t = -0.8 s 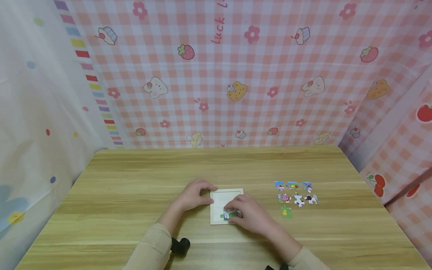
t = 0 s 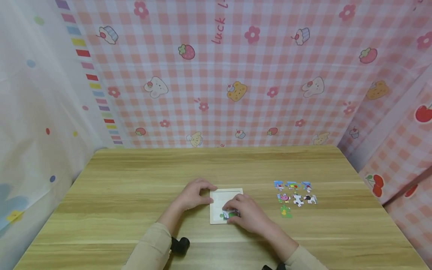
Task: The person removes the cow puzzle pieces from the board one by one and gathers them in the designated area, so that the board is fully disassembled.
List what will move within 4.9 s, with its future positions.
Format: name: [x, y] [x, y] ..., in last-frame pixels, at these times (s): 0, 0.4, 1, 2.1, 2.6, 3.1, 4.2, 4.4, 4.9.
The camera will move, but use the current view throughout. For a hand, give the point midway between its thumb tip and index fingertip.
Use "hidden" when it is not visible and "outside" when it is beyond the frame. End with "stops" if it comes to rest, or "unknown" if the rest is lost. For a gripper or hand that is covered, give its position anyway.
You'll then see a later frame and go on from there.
puzzle piece with cow front legs and grass: [227, 215] [227, 215] [227, 215] [226, 214] [227, 215] [238, 212] [292, 212] [297, 212] [301, 211]
right hand: [223, 212] [224, 212] [223, 212] [224, 211] [224, 210] [235, 206] [286, 205] [290, 206] [294, 206]

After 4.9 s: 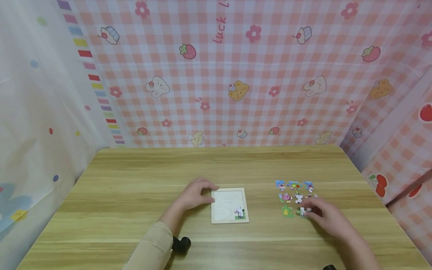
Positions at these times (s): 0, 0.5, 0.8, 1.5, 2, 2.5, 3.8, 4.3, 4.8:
right hand: [296, 206] [296, 207] [296, 206] [265, 205] [245, 210] [238, 210] stops

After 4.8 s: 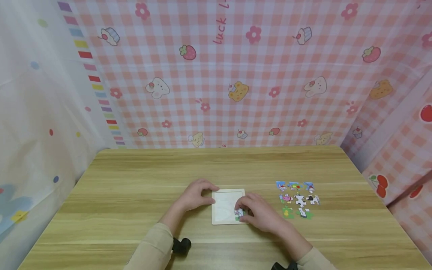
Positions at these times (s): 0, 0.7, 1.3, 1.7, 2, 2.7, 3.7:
corner puzzle piece with cow hind legs: [240, 214] [239, 214] [243, 213] [258, 210] [271, 210] [306, 209] [322, 212]
right hand: [236, 211] [235, 210] [240, 206] [254, 205] [267, 202] [300, 201] [314, 206]

